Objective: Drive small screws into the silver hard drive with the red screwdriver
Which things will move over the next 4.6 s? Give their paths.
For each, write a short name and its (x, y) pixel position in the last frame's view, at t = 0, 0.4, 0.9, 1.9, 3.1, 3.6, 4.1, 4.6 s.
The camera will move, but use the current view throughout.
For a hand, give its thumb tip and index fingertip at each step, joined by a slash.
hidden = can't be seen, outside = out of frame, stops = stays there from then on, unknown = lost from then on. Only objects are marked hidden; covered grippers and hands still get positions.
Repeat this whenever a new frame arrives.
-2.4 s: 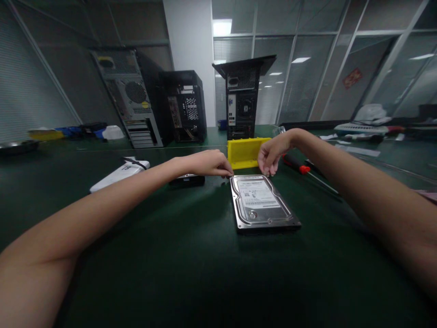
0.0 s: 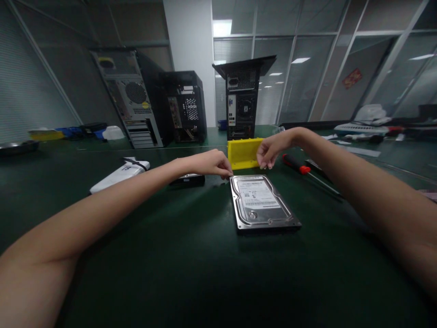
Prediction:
right hand: (261, 167)/(260, 170) (266, 172)/(262, 173) (260, 169)/(257, 172) (248, 174)/(249, 178) (262, 170)/(262, 175) (262, 170)/(261, 175) (262, 169)/(259, 173) (262, 167)/(259, 171)

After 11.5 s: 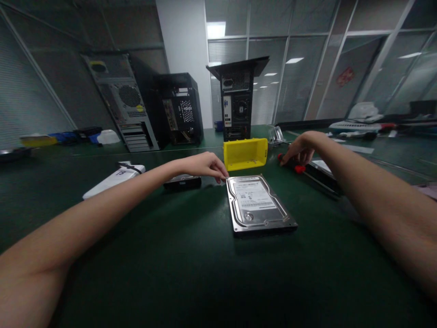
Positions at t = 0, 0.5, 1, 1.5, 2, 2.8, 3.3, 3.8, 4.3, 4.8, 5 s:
red and black screwdriver: (299, 169) (268, 110) (229, 131) (229, 132) (230, 132) (228, 133) (226, 133) stops
left hand: (225, 180)/(230, 180) (228, 178)/(231, 180) (226, 177)/(228, 181) (226, 175)/(228, 180) (226, 176)/(228, 181) (228, 181)/(230, 180) (230, 178)/(228, 180) (229, 178)/(228, 180) (234, 170)/(233, 168) stops
right hand: (281, 159)/(284, 161) (267, 82)/(259, 74) (226, 110)/(224, 88) (225, 113)/(225, 94) (225, 113)/(225, 92) (221, 115)/(224, 97) (217, 114)/(216, 92) (216, 114)/(223, 97) (213, 111)/(212, 87) (219, 97)/(211, 87) (219, 99)/(212, 82)

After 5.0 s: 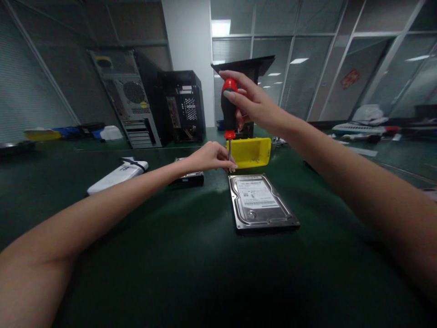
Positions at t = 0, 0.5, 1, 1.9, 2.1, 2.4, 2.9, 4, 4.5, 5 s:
left hand: (237, 169)/(235, 168) (237, 169)/(236, 168) (234, 170)/(237, 166) (236, 154)/(237, 151) (236, 155)/(237, 152) (236, 155)/(238, 152) (237, 146)/(235, 140) (227, 189)/(245, 174) stops
right hand: (226, 97)/(220, 79) (225, 96)/(222, 95) (222, 99)/(224, 84) (221, 98)/(219, 79) (228, 86)/(219, 80) (224, 91)/(225, 82) (212, 97)/(216, 97) (227, 92)/(215, 86) (220, 90)/(220, 95) (222, 84)/(214, 92)

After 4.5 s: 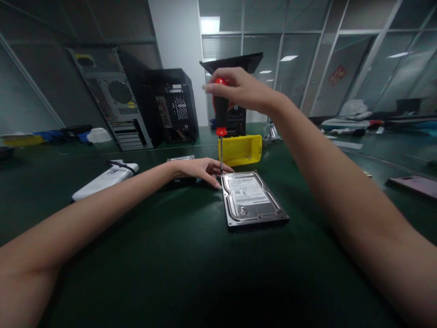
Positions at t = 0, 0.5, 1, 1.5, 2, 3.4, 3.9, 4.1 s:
right hand: (206, 88)/(207, 94) (207, 82)/(201, 91) (207, 82)/(201, 88) (211, 78)/(199, 88) (205, 80)/(195, 86) (204, 80)/(197, 83) (208, 84)/(195, 82) (203, 86)/(202, 91)

